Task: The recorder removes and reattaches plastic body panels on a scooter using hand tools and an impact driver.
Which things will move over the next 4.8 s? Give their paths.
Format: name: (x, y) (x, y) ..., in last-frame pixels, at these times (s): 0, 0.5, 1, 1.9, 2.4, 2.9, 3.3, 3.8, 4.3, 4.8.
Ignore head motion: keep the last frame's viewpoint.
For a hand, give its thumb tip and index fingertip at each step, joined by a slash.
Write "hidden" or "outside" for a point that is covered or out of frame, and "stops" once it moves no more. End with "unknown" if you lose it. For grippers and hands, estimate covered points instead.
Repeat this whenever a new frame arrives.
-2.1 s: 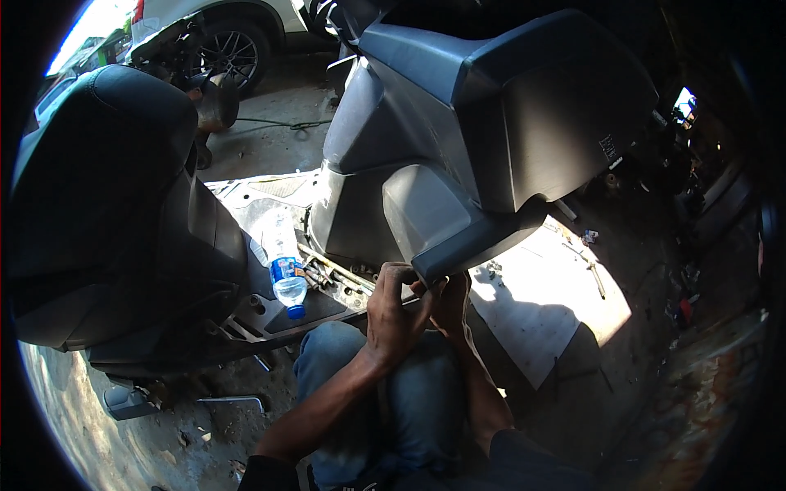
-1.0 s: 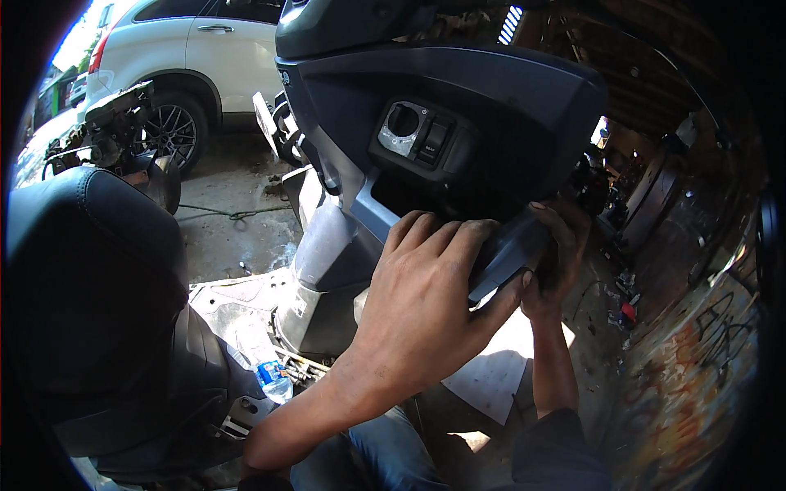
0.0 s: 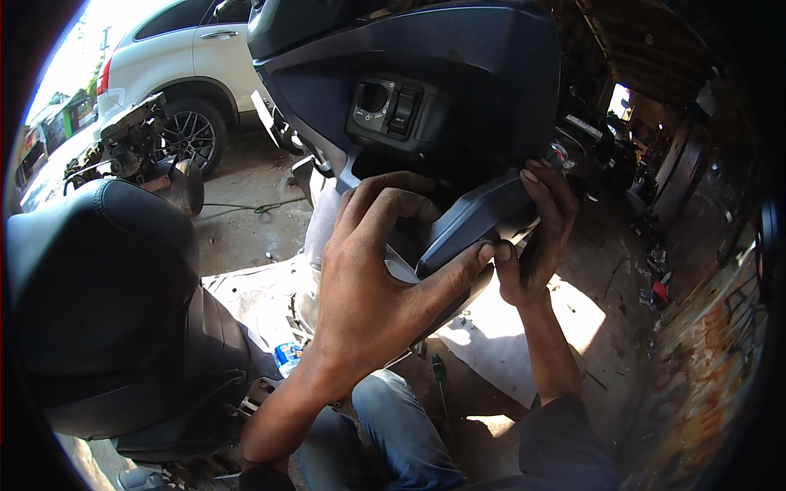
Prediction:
dark grey Honda side fairing panel: (501, 228) (498, 230) (485, 244) (471, 270) (486, 219) (520, 263) (521, 261) (508, 244) (507, 242) (496, 218)
left hand: (482, 257)/(432, 218) (483, 264)/(438, 221) (445, 280)/(408, 255) (387, 305)/(400, 252) (385, 346)/(384, 335) (404, 353)/(403, 343) (434, 348)/(406, 339) (438, 342)/(408, 335) (436, 343)/(405, 338) (423, 341)/(400, 338)
right hand: (500, 241)/(526, 173) (501, 241)/(530, 174) (457, 225)/(478, 184) (449, 159)/(466, 172) (450, 313)/(441, 310) (435, 346)/(429, 334) (443, 349)/(438, 337) (450, 347)/(445, 335) (448, 346)/(443, 334) (420, 333)/(415, 320)

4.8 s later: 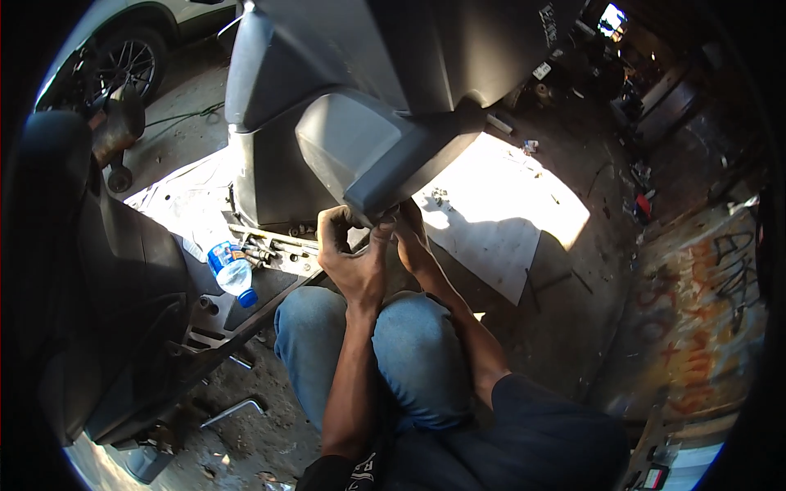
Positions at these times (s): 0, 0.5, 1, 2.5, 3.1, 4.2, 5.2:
dark grey Honda side fairing panel: (485, 55) (329, 94) (307, 139) (304, 149) (316, 153) (301, 136) (338, 131)
left hand: (391, 215)/(360, 215) (361, 234)/(332, 223) (371, 250)/(342, 241) (345, 276)/(346, 253) (370, 248)/(346, 246) (368, 235)/(351, 228) (365, 225)/(335, 233)
right hand: (388, 208)/(380, 192) (378, 222)/(375, 195) (385, 218)/(381, 204) (371, 234)/(364, 213) (370, 227)/(366, 208) (374, 223)/(370, 210) (371, 223)/(362, 203)

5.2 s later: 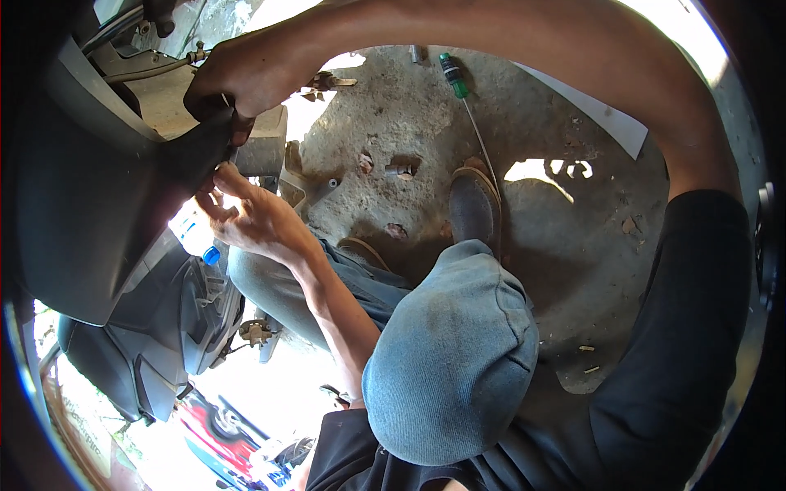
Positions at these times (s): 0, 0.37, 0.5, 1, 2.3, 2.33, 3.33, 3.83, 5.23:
left hand: (215, 170)/(223, 171) (216, 166)/(217, 166) (216, 165)/(216, 164) (221, 162)/(219, 168) (126, 298)/(132, 267) (127, 297)/(132, 266) (101, 297)/(118, 274) (109, 272)/(125, 255) (143, 260)/(124, 251)
right hand: (237, 146)/(220, 121) (235, 142)/(221, 119) (238, 144)/(225, 120) (237, 136)/(227, 117) (195, 104)/(219, 100) (200, 99)/(223, 77) (155, 113)/(175, 72) (131, 299)/(85, 300) (81, 293)/(78, 274)

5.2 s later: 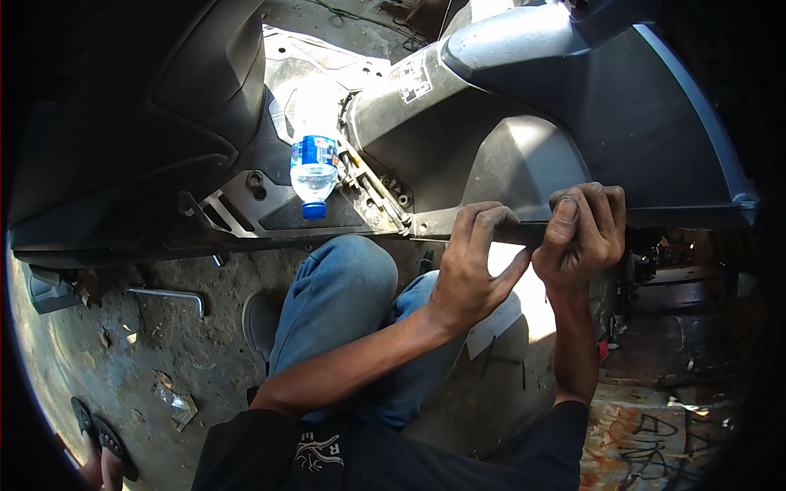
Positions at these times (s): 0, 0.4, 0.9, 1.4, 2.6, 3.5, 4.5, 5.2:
dark grey Honda side fairing panel: (639, 218) (641, 221) (640, 226) (639, 231) (638, 239) (642, 243) (645, 208) (652, 206)
left hand: (520, 252)/(509, 214) (502, 249)/(484, 227) (471, 218)/(499, 218) (470, 224)/(490, 227) (470, 223)/(484, 225) (473, 229)/(485, 230) (485, 222)/(485, 204) (457, 212)/(475, 207)
right hand: (557, 202)/(556, 199) (573, 212)/(564, 208) (551, 221)/(551, 201) (540, 232)/(543, 215) (480, 228)/(489, 228) (499, 243)/(543, 238) (478, 255)/(478, 217) (481, 259)/(480, 222)

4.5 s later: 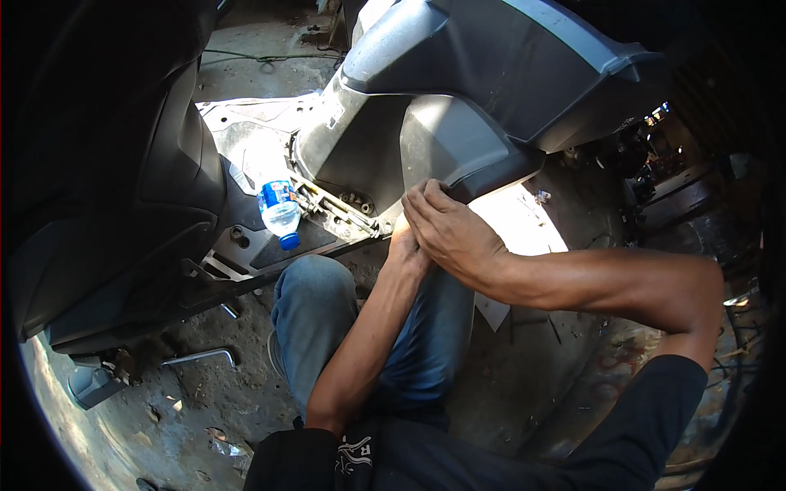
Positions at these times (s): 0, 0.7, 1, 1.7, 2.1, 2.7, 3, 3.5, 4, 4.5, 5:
dark grey Honda side fairing panel: (577, 129) (582, 124) (579, 135) (580, 131) (574, 128) (571, 131) (567, 129) (594, 112) (606, 129) (600, 137) (593, 141)
left hand: (438, 201)/(433, 185) (412, 201)/(427, 192) (410, 212)/(435, 208) (516, 157)/(506, 130) (541, 152)/(530, 132) (525, 153)/(534, 130) (527, 169)/(530, 143) (565, 146)/(542, 58) (656, 85)/(639, 46) (671, 84)/(659, 56) (664, 78)/(645, 49)
right hand: (432, 230)/(420, 199) (436, 233)/(422, 202) (450, 236)/(435, 223) (644, 99)/(650, 55) (614, 8)/(623, 23) (631, 24)/(629, 39) (629, 21)/(627, 30) (646, 103)/(665, 61) (642, 101)/(662, 63) (647, 92)/(655, 57) (639, 83)/(643, 46)

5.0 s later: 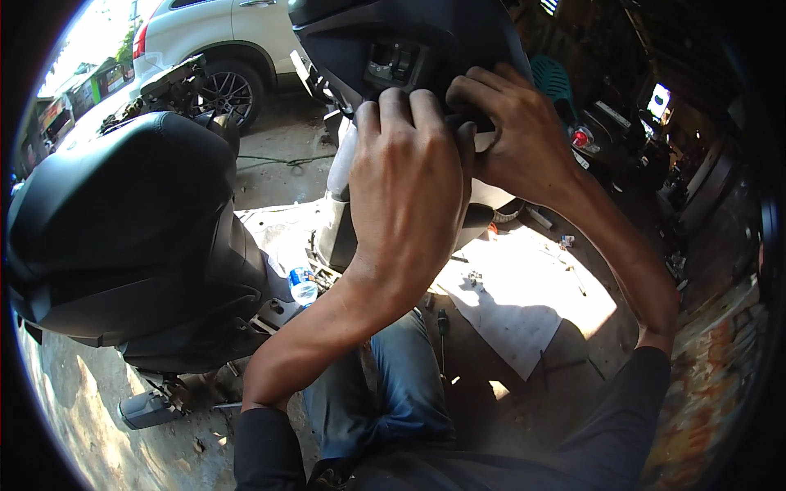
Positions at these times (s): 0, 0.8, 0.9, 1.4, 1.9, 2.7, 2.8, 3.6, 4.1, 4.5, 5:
dark grey Honda side fairing panel: (485, 190) (495, 169) (499, 172) (511, 181) (504, 190) (484, 182) (482, 164) (443, 155) stops
left hand: (458, 126)/(423, 122) (411, 200)/(419, 139) (412, 204)/(420, 140) (414, 207)/(427, 138) (415, 200)/(424, 143) (413, 185)/(409, 133) (401, 175)/(409, 132) (293, 160)/(274, 138) (202, 163)/(180, 157) (224, 397)/(216, 415) (485, 286)/(478, 291)
right hand: (468, 134)/(459, 102) (438, 184)/(447, 116) (436, 188)/(441, 122) (439, 190)/(420, 130) (433, 185)/(409, 155) (475, 205)/(469, 165) (524, 218)/(533, 185) (465, 309)/(461, 302) (481, 373)/(479, 376) (520, 374)/(514, 377) (541, 260)/(537, 262)

